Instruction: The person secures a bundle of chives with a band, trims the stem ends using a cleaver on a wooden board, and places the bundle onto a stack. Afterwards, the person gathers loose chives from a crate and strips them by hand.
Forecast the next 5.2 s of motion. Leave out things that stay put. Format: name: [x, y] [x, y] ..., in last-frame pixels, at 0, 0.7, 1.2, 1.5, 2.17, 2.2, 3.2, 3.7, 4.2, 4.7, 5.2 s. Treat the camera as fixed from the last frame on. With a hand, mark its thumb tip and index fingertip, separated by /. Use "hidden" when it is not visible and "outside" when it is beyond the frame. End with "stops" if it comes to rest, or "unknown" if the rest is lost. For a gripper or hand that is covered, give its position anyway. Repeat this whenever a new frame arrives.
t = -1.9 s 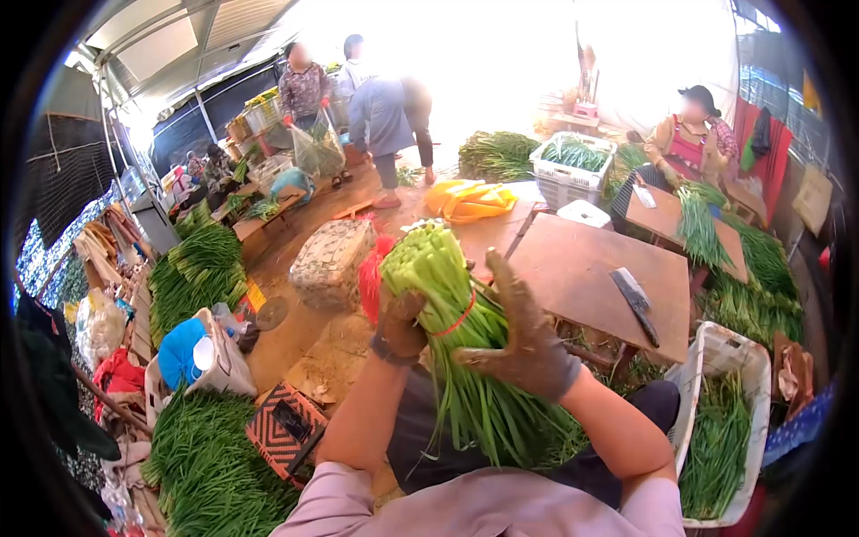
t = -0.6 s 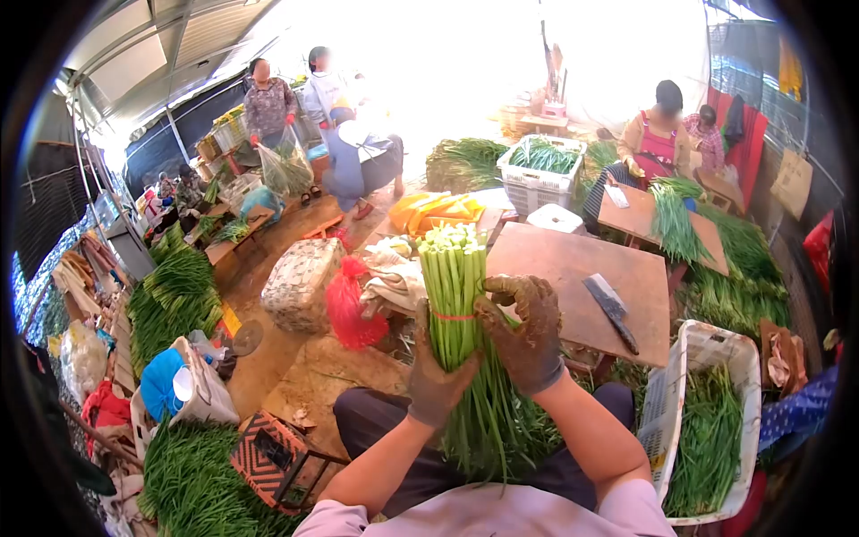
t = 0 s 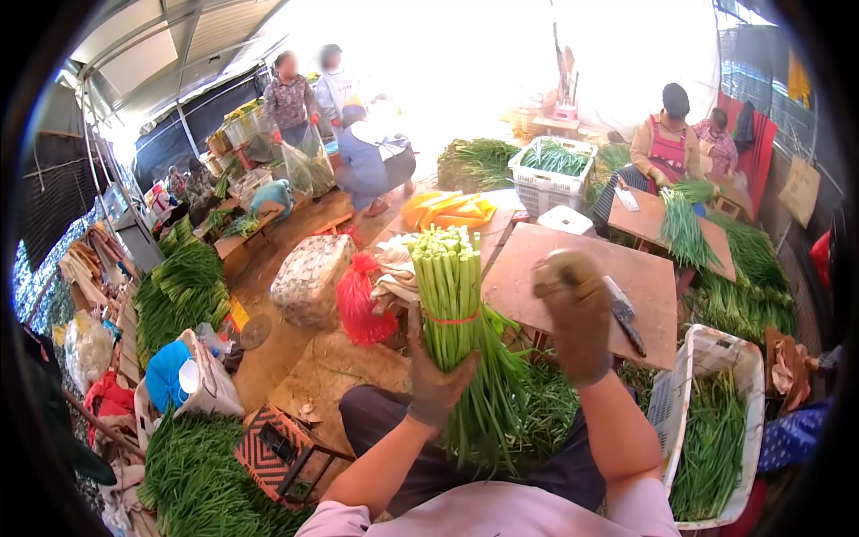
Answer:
chive bundle with red band: [463, 346] [472, 353] [464, 348] [458, 350] [442, 354] [444, 353] [443, 367] [441, 366] [435, 365] [452, 364] [457, 361]
left hand: [475, 352]/[418, 303] [481, 357]/[423, 307] [459, 357]/[424, 305] [455, 357]/[436, 308] [422, 354]/[445, 305] [424, 354]/[448, 304] [414, 329]/[444, 296] [416, 323]/[444, 296] [412, 335]/[445, 303] [420, 351]/[455, 305] [435, 373]/[460, 306]
right hand: [539, 272]/[538, 268] [494, 305]/[499, 299] [551, 292]/[548, 283] [495, 326]/[487, 305] [491, 325]/[499, 311] [493, 314]/[501, 296] [471, 290]/[471, 266] [490, 270]/[487, 263] [556, 250]/[542, 253] [480, 299]/[494, 284] [506, 308]/[504, 299]

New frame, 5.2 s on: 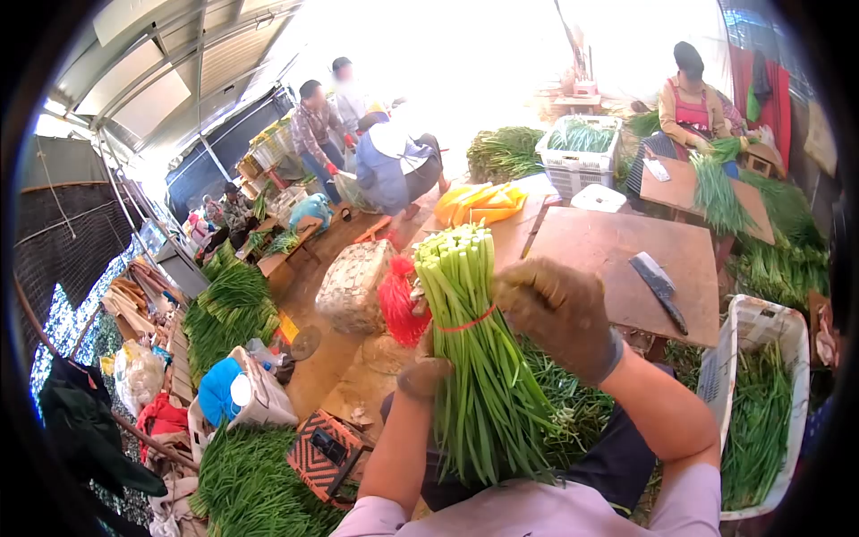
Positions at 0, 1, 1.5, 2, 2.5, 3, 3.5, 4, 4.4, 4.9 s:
chive bundle with red band: [475, 354] [490, 350] [494, 353] [492, 343] [544, 332] [565, 326] [493, 343] [386, 348] [306, 433] [282, 504]
left hand: [450, 368]/[478, 300] [481, 366]/[463, 301] [489, 369]/[467, 301] [498, 358]/[457, 289] [547, 344]/[513, 292] [472, 316]/[472, 296] [404, 302]/[430, 284] [304, 362]/[319, 342] [267, 445]/[270, 444] [260, 516]/[260, 518]
right hand: [505, 299]/[506, 290] [505, 291]/[505, 299] [517, 321]/[519, 309] [643, 260]/[631, 287] [532, 341]/[546, 287] [597, 250]/[549, 253] [484, 270]/[470, 246] [502, 323]/[496, 314] [558, 392]/[560, 398] [545, 405]/[546, 405]

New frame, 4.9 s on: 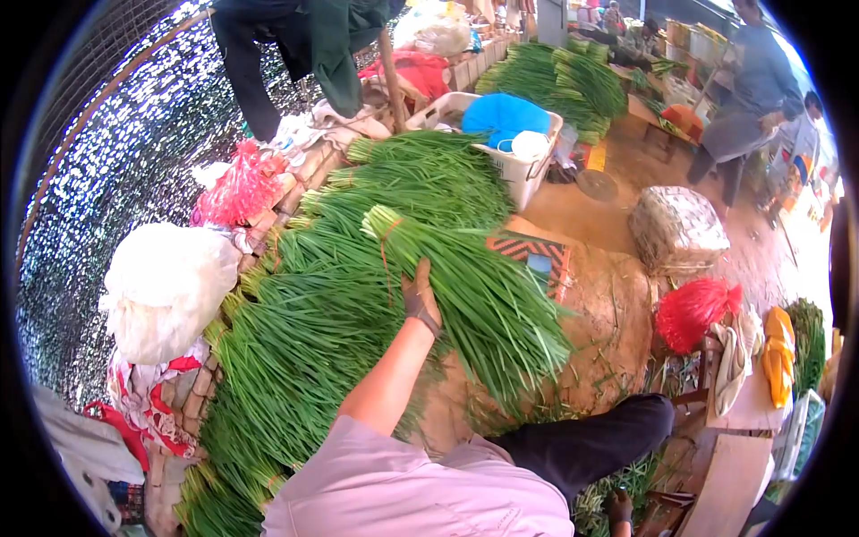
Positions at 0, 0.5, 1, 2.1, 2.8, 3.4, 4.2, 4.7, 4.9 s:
chive bundle with red band: [463, 285] [341, 272] [327, 290] stops
left hand: [425, 259]/[415, 250] [292, 237]/[294, 239] [309, 292]/[289, 281] [373, 342]/[375, 345] [367, 315]/[364, 317] [366, 305]/[361, 312] [373, 292]/[376, 300] [451, 311]/[450, 319] [485, 369]/[492, 360]
right hand: [613, 493]/[611, 491] [601, 493]/[600, 488] [599, 497]/[598, 494] stops

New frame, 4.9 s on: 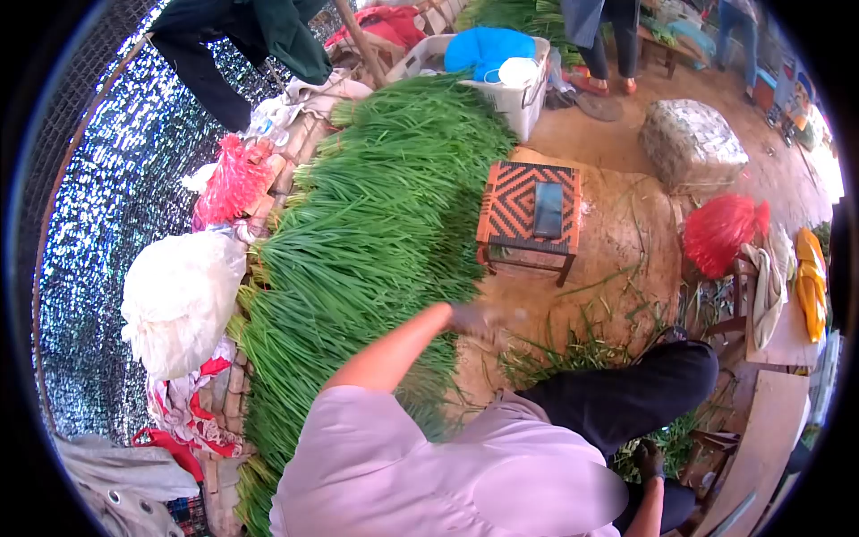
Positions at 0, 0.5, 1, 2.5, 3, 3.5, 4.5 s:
left hand: [502, 315]/[509, 304] [346, 197]/[339, 196] [376, 225]/[372, 225] [355, 213]/[344, 210] [476, 298]/[475, 294] [517, 334]/[525, 312] [681, 375]/[696, 357]
right hand: [639, 446]/[641, 440] [638, 450]/[637, 447] [637, 450]/[637, 448] [639, 449]/[638, 447] [638, 452]/[637, 449] [637, 451]/[635, 449] [650, 493]/[659, 483]

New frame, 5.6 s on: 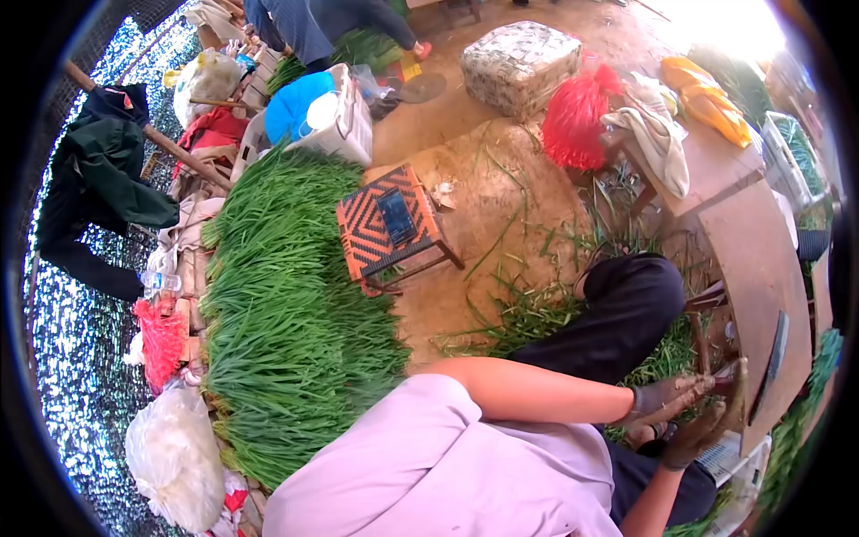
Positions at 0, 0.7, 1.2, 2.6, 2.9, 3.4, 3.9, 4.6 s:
bunch of loose untrimmed chives: hidden hidden hidden [684, 498] [706, 499] [698, 500] [704, 483] [705, 497]
left hand: [698, 413]/[718, 393] [705, 372]/[694, 384] [718, 332]/[713, 335] [674, 336]/[665, 337] [678, 342]/[672, 344] [670, 337]/[659, 331] [665, 335]/[659, 331] [680, 361]/[667, 345]
right hand: [726, 400]/[742, 366] [666, 412]/[666, 407] [731, 446]/[741, 436] [703, 483]/[715, 483] [709, 495]/[719, 499] [702, 492]/[716, 489] [720, 470]/[723, 468] [725, 479]/[732, 483]

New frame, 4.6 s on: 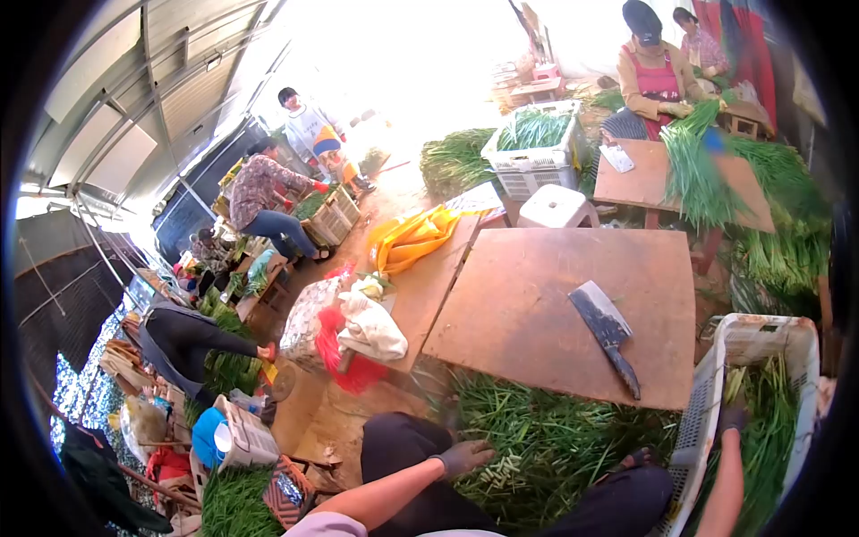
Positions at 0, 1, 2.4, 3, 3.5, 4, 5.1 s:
bunch of loose untrimmed chives: [732, 430] hidden [367, 434] [366, 421] [409, 449] [374, 474] [475, 416]
left hand: [494, 453]/[489, 447] [461, 472]/[470, 467] [381, 380]/[405, 387] [402, 457]/[441, 437] [471, 464]/[496, 457] [419, 427]/[441, 405] [390, 397]/[401, 390]

